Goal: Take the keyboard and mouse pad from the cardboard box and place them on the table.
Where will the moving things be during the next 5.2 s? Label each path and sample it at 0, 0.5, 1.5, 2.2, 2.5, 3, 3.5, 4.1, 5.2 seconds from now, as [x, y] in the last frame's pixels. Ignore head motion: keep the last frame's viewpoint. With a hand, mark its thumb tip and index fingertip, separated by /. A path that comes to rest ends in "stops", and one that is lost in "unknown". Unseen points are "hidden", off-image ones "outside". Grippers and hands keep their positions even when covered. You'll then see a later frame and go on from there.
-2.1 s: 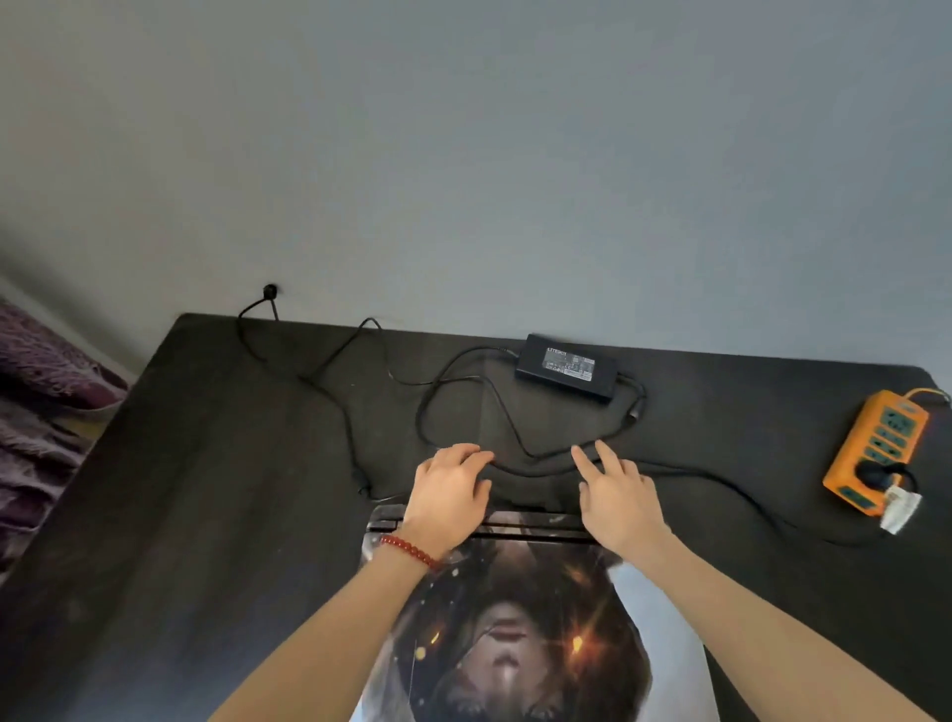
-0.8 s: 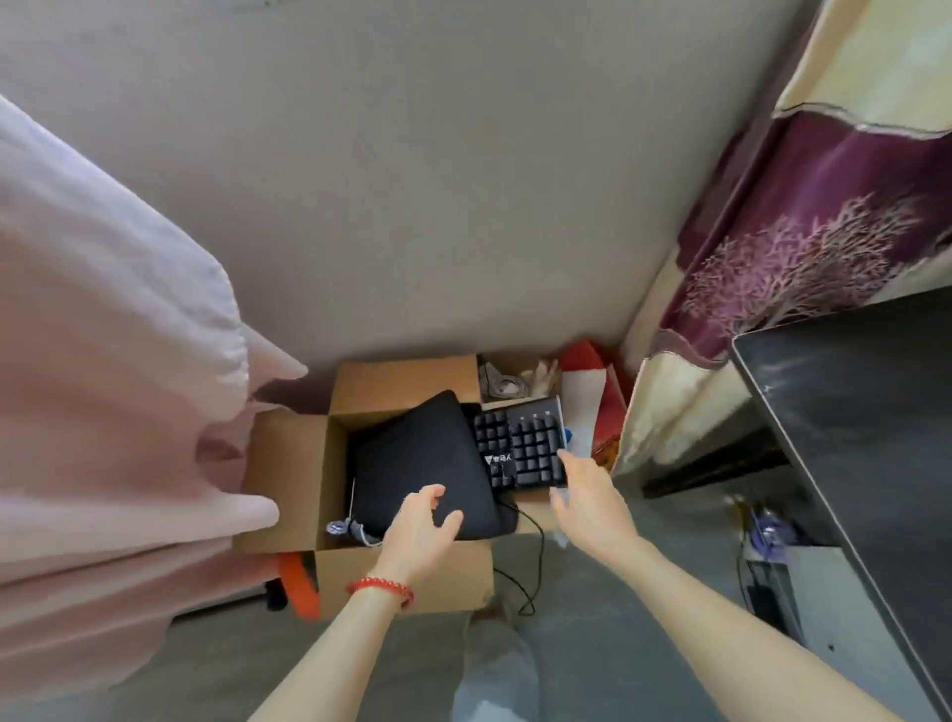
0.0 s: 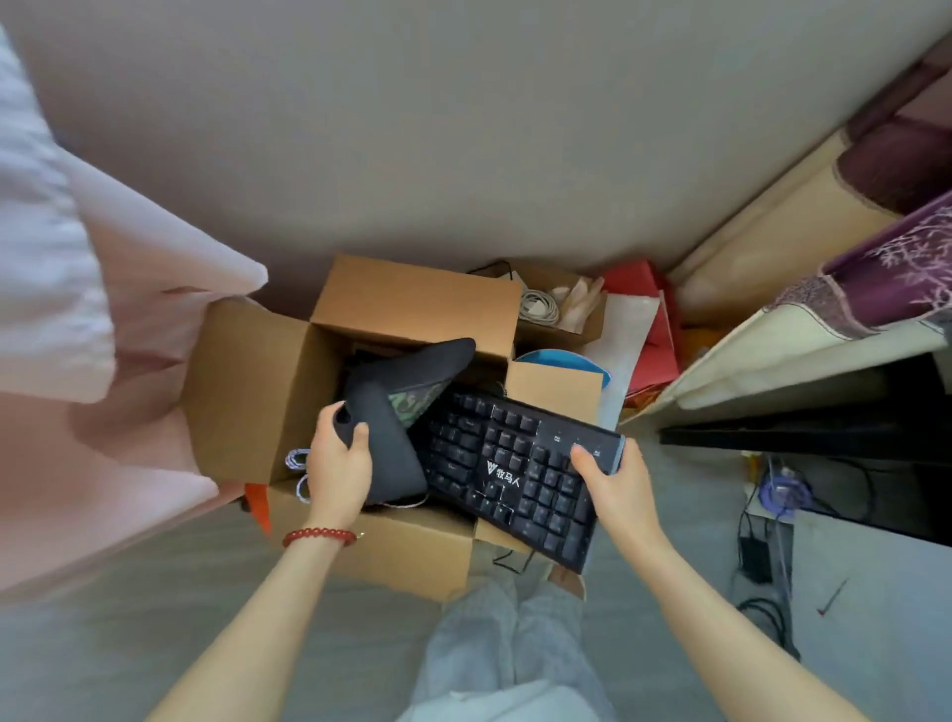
black keyboard: [498, 466] [535, 463] [678, 417] [614, 402] [590, 413] [568, 354] [565, 360] [572, 387] hidden
black mouse pad with green print: [394, 417] [432, 426] [532, 448] [514, 473] [496, 459] [517, 402] [516, 408] [512, 416] outside
white wired mouse: hidden [363, 445] [363, 445] [363, 445] [363, 445] [393, 423] [403, 422] [398, 426] hidden
left hand: [362, 419]/[345, 398] [493, 459]/[467, 388] [624, 423]/[607, 331] [615, 431]/[607, 349] [590, 416]/[573, 332] [411, 450]/[389, 398] [418, 437]/[407, 408] [410, 436]/[399, 407] unknown
right hand: [573, 441]/[589, 435] [600, 426]/[597, 410] [817, 365]/[786, 359] [604, 411]/[632, 351] [585, 402]/[626, 382] [618, 399]/[634, 412] [617, 407]/[630, 419] [611, 419]/[616, 443] unknown

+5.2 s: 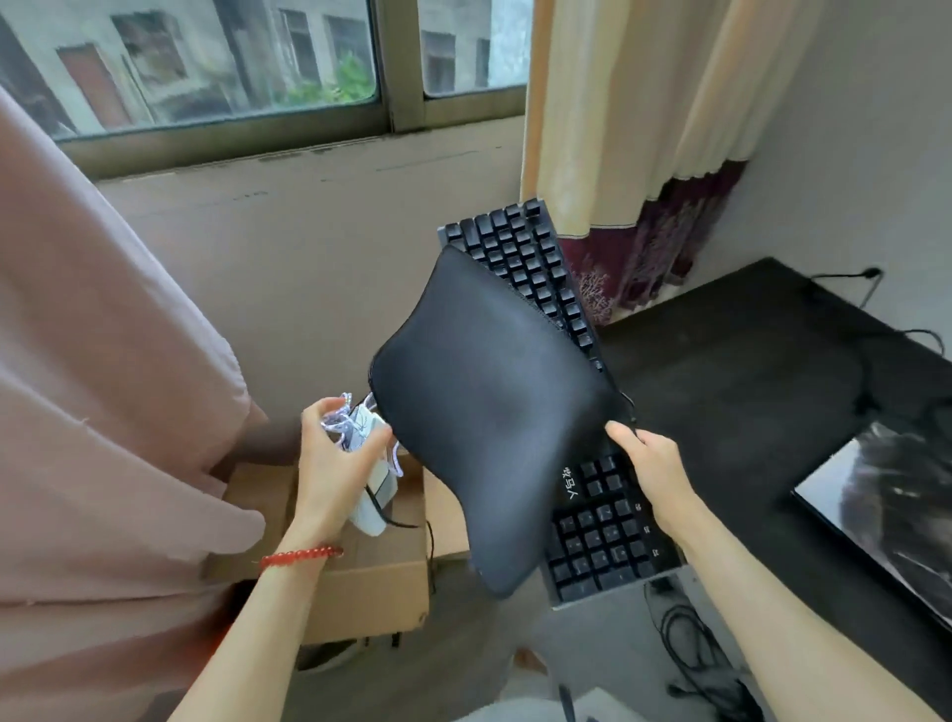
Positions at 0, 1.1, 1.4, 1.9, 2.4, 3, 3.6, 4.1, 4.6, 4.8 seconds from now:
black keyboard: [565, 399] outside outside outside outside outside outside outside [913, 714] [898, 690]
black mouse pad with green print: [491, 402] outside outside outside outside outside outside outside outside outside
white wired mouse: [369, 479] outside outside outside outside outside outside outside [573, 656] [586, 652]
left hand: [390, 423]/[346, 394] outside outside outside outside outside outside outside [632, 680]/[645, 647] [641, 671]/[654, 647]
right hand: [603, 423]/[604, 458] outside outside outside outside outside outside outside [817, 642]/[794, 628] [808, 613]/[777, 613]

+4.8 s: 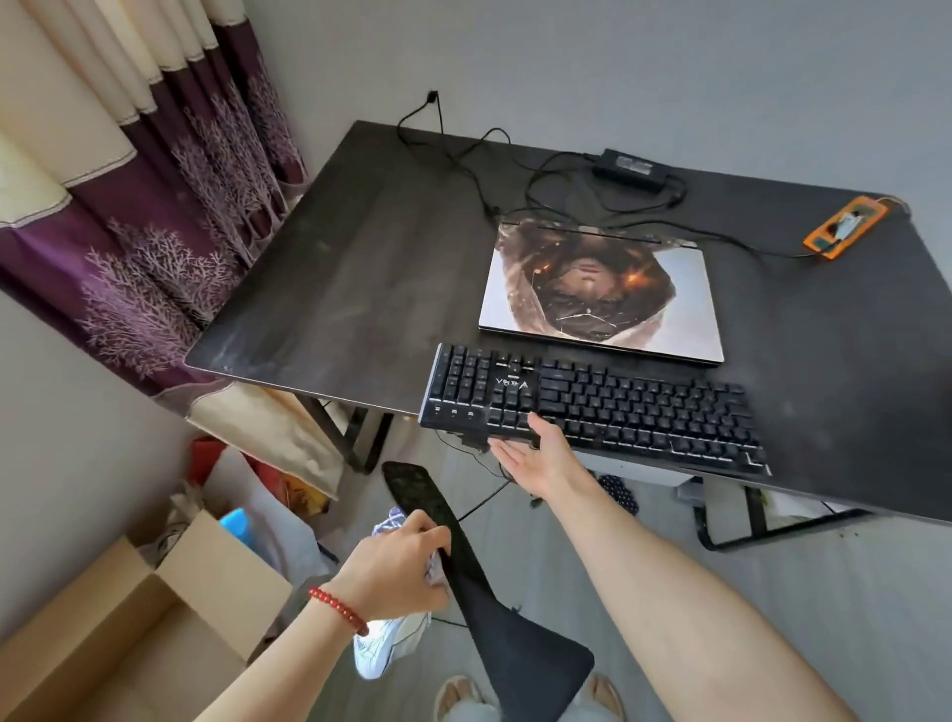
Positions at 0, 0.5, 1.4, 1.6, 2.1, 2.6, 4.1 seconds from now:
black mouse pad with green print: [491, 610] [504, 562] [773, 476] [895, 344] [881, 369] [906, 380] [785, 391]
white wired mouse: [391, 625] [419, 583] [537, 527] [588, 490] [640, 466] [640, 445] [662, 383]
left hand: [446, 582]/[449, 546] [469, 541]/[473, 506] [553, 456]/[570, 440] [605, 427]/[614, 419] [642, 409]/[649, 405] [643, 393]/[637, 396] [672, 375]/[643, 342]
right hand: [520, 414]/[510, 427] [603, 429]/[595, 436] [813, 413]/[818, 404] outside [871, 421]/[884, 374] [809, 347]/[801, 335] [812, 425]/[850, 414]

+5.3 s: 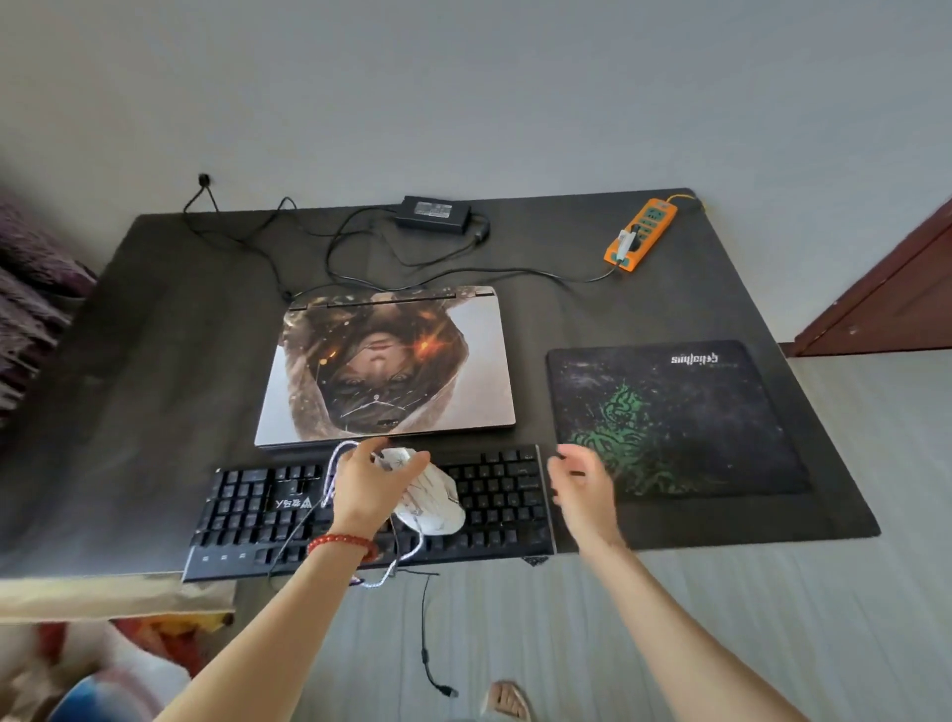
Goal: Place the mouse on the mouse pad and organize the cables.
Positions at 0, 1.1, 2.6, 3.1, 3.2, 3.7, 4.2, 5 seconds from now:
white wired mouse: [422, 494] [634, 434] [631, 441] stops
left hand: [426, 451]/[387, 437] [442, 492]/[439, 464] [389, 439]/[401, 460] [328, 486]/[342, 495] [341, 486]/[340, 481] [439, 534]/[423, 511] [365, 552]/[375, 564] [271, 581]/[253, 546]
right hand: [553, 460]/[560, 447] [662, 426]/[657, 421] [438, 458]/[438, 457] [562, 375]/[547, 370] [575, 365]/[556, 353] [526, 392]/[511, 387] [520, 445]/[504, 453] [547, 449]/[539, 461]

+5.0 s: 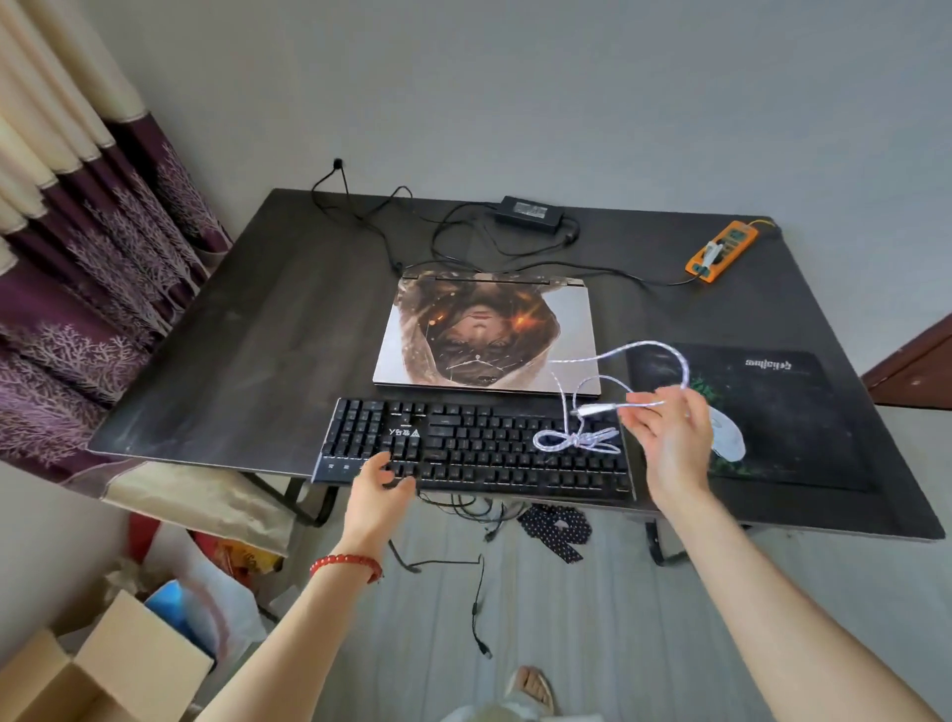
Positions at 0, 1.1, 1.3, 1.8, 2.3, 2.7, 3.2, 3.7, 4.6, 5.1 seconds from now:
left hand: [407, 477]/[388, 451] [437, 485]/[427, 457] [415, 486]/[397, 447] [368, 464]/[357, 428] [323, 466]/[312, 454] [287, 487]/[269, 497] [359, 401]/[354, 406] [375, 403]/[380, 425] [704, 590]/[709, 654] [509, 513]/[519, 551]
right hand: [661, 392]/[657, 397] [584, 502]/[567, 469] [516, 523]/[498, 460] [509, 478]/[497, 429] [327, 502]/[320, 450] [416, 443]/[404, 456] [375, 529]/[365, 482] [592, 550]/[580, 565] [795, 621]/[767, 609] [889, 641]/[873, 602]

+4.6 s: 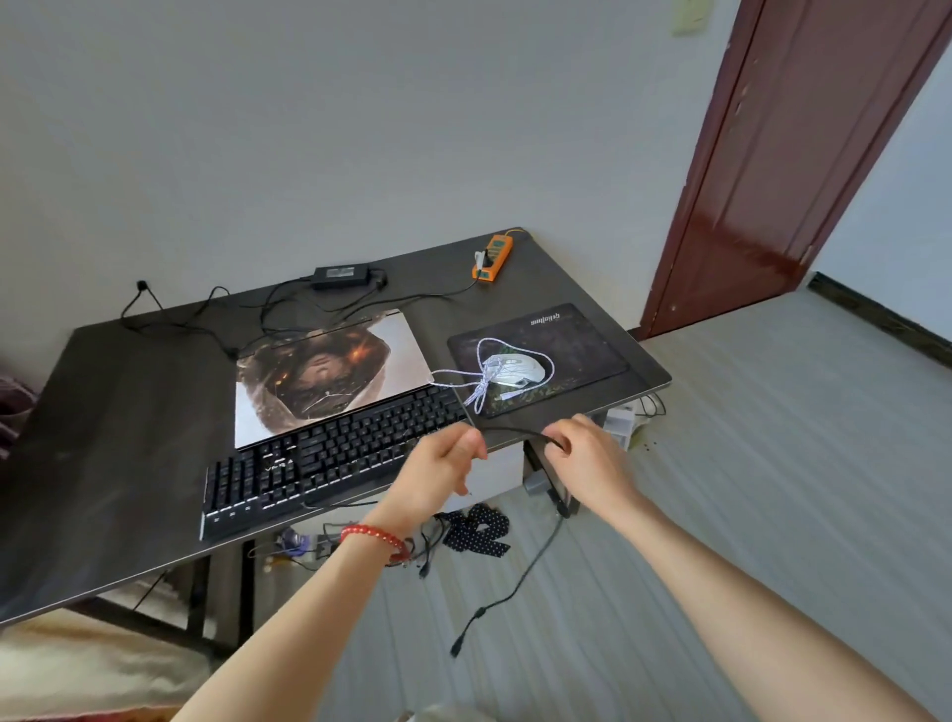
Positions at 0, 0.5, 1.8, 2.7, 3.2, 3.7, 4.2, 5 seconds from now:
black keyboard: [339, 460] [339, 460] [346, 455] [397, 508] [412, 494] [349, 469] [334, 498] [342, 472]
left hand: [474, 429]/[483, 459] [361, 464]/[374, 484] [294, 440]/[252, 428] [342, 482]/[342, 494] [318, 410]/[317, 425] [283, 436]/[257, 463] [277, 449]/[244, 473] [275, 437]/[264, 465]
right hand: [553, 437]/[542, 441] [610, 427]/[604, 413] [387, 463]/[388, 471] [452, 484]/[439, 486] [372, 438]/[381, 459] [314, 433]/[333, 443] [412, 424]/[434, 432] [399, 451]/[430, 423]

